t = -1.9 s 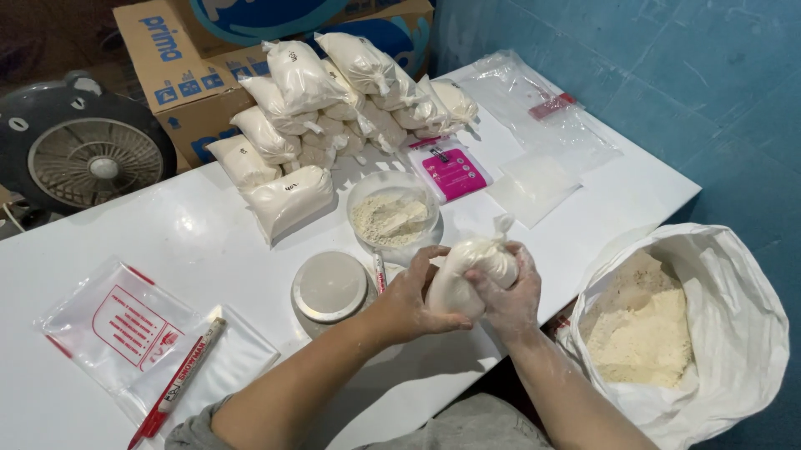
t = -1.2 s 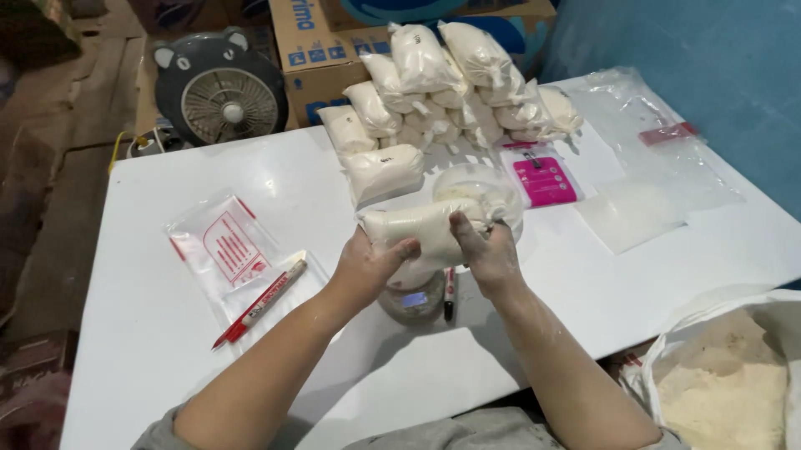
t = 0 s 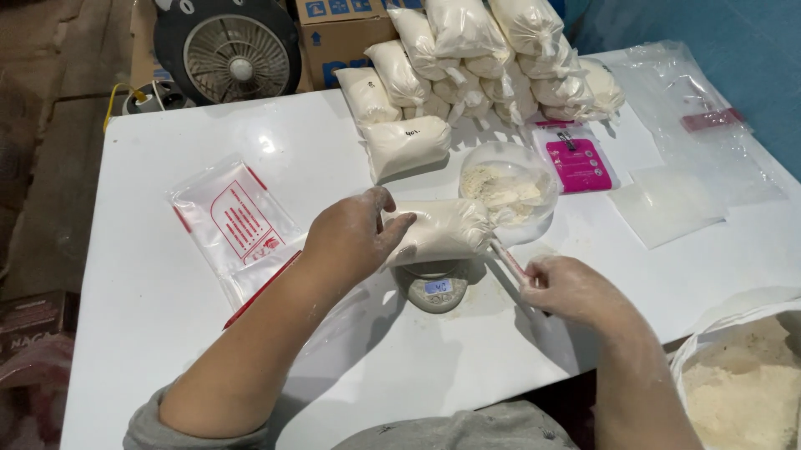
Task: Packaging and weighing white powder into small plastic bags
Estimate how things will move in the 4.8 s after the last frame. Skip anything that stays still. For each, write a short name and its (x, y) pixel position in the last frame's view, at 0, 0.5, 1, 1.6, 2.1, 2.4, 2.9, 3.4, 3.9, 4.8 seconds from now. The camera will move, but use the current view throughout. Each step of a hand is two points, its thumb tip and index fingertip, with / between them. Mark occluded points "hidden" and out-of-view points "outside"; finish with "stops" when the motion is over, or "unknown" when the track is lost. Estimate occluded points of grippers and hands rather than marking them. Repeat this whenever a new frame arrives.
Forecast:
white marker with black tip: (517, 271) (529, 210) (518, 188) (518, 209) (494, 233) (493, 229) (483, 194) (481, 201) (489, 203) (500, 230)
black marker cap: (480, 279) (483, 259) (461, 184) (463, 197) (431, 256) (440, 267) (406, 230) (407, 227) (410, 228) (433, 262)
left hand: (403, 218)/(388, 209) (412, 228)/(395, 216) (450, 312)/(472, 273) (466, 353)/(475, 306) (433, 257)/(428, 246) (436, 262)/(435, 276) (406, 228)/(404, 235) (406, 227)/(404, 237) (407, 227)/(405, 237) (428, 261)/(421, 250)
right hand: (522, 292)/(534, 296) (493, 242)/(495, 243) (490, 187)/(480, 181) (494, 203)/(484, 194) (467, 235)/(449, 240) (474, 226)/(453, 241) (443, 198)/(448, 214) (443, 201)/(443, 210) (450, 199)/(448, 206) (479, 218)/(461, 234)

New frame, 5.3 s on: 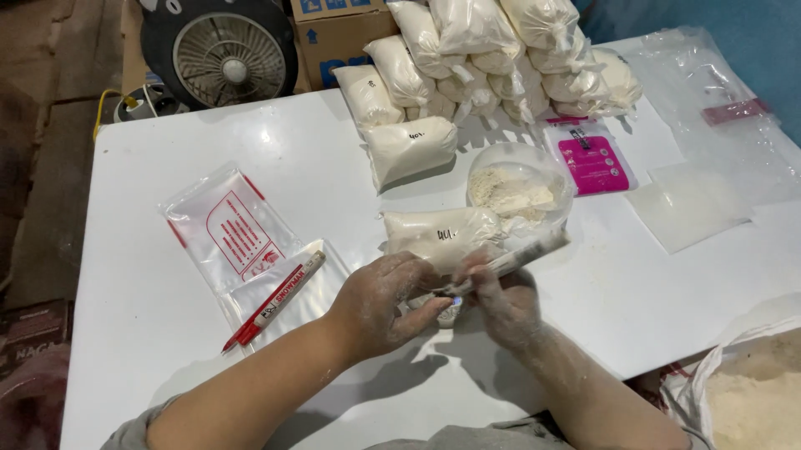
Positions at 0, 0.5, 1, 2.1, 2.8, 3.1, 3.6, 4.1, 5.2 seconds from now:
knotted bag of white powder: (439, 238) (442, 242) (447, 218) (413, 119) stops
white marker with black tip: (507, 262) (524, 276) (513, 268) stops
black marker cap: (469, 286) (499, 295) (531, 305) stops
left hand: (444, 298)/(432, 274) (405, 249)/(372, 199) (416, 256)/(382, 192) (298, 311)/(292, 286) (291, 297)/(288, 279) (293, 297)/(288, 279) (295, 298)/(290, 277) (293, 295)/(292, 278) (293, 292)/(293, 276)
right hand: (467, 259)/(458, 278) (511, 290)/(531, 296) (513, 239)/(504, 208) (341, 319)/(339, 306) (335, 335)/(334, 322) (333, 332)/(335, 324) (333, 330)/(331, 323) (333, 325)/(336, 321) (327, 332)/(325, 326)

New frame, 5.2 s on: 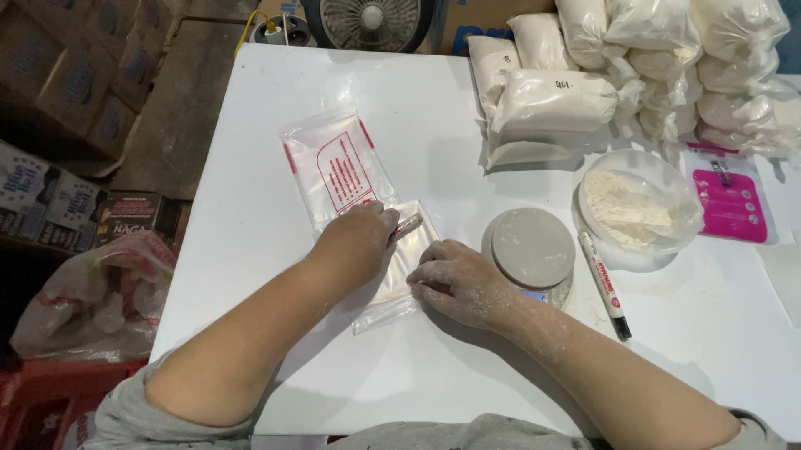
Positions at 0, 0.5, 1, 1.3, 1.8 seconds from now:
empty clear plastic bag: (390, 269) (390, 269) (390, 269) (399, 266) (524, 268)
right hand: (415, 288)/(413, 282) (418, 285)/(413, 280) (419, 283)/(413, 277) (430, 265)/(425, 262) (580, 191)/(574, 198)

